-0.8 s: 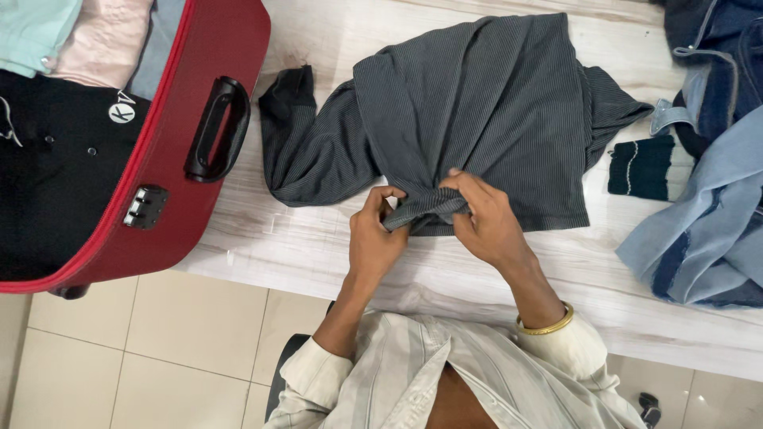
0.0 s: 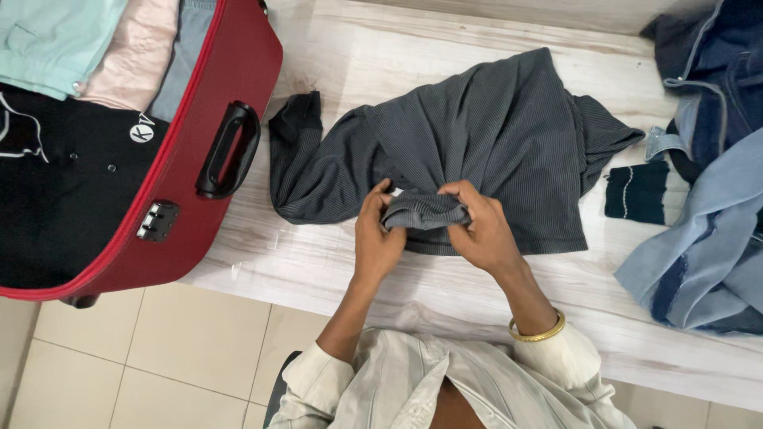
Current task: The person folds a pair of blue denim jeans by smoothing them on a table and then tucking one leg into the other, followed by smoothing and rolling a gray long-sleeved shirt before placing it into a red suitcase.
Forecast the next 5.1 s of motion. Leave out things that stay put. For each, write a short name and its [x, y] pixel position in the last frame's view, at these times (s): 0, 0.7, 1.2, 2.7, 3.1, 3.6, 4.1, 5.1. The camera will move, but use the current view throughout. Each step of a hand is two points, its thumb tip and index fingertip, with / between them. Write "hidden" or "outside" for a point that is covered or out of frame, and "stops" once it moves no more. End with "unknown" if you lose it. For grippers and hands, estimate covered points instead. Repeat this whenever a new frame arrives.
gray ribbed long-sleeved shirt: [465, 155] [502, 169] [487, 164] [493, 167] [485, 136] [475, 133] [474, 156] [473, 156]
left hand: [400, 222]/[400, 203] [424, 63]/[432, 27] [444, 219]/[436, 202] [456, 146]/[462, 123] [436, 178]/[437, 153] [437, 159]/[420, 161] [441, 172]/[434, 157] [441, 174]/[431, 155]
right hand: [454, 219]/[441, 191] [480, 235]/[464, 226] [463, 203]/[454, 191] [512, 167]/[520, 138] [460, 172]/[468, 140] [443, 183]/[472, 146] [463, 181]/[482, 159] [473, 173]/[484, 155]

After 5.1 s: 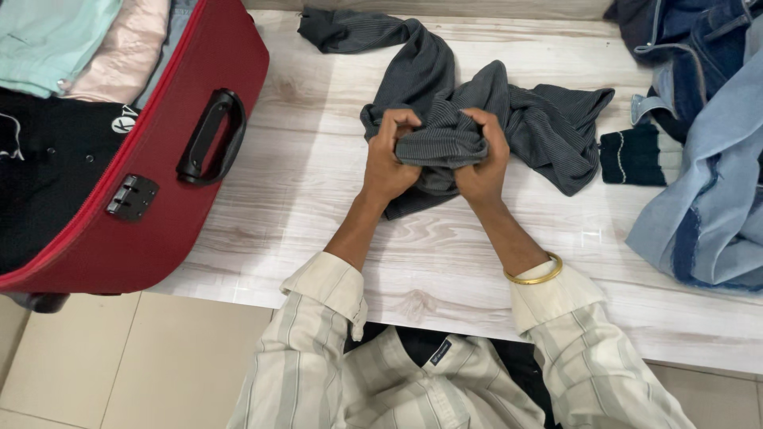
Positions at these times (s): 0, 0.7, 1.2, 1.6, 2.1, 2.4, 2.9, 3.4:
gray ribbed long-sleeved shirt: [453, 119] [445, 113] [444, 103] [445, 110] [450, 116] [453, 120] [454, 121] [448, 118]
left hand: [425, 144]/[412, 122] [423, 143]/[412, 123] [422, 138]/[404, 134] [437, 156]/[422, 129] [439, 152]/[422, 128] [429, 153]/[424, 122] [426, 145]/[418, 123] [415, 122]/[394, 116]
right hand: [456, 138]/[463, 116] [450, 139]/[454, 119] [427, 150]/[440, 122] [426, 154]/[455, 129] [429, 161]/[446, 130] [451, 142]/[471, 124] [436, 150]/[450, 127] [432, 162]/[446, 129]

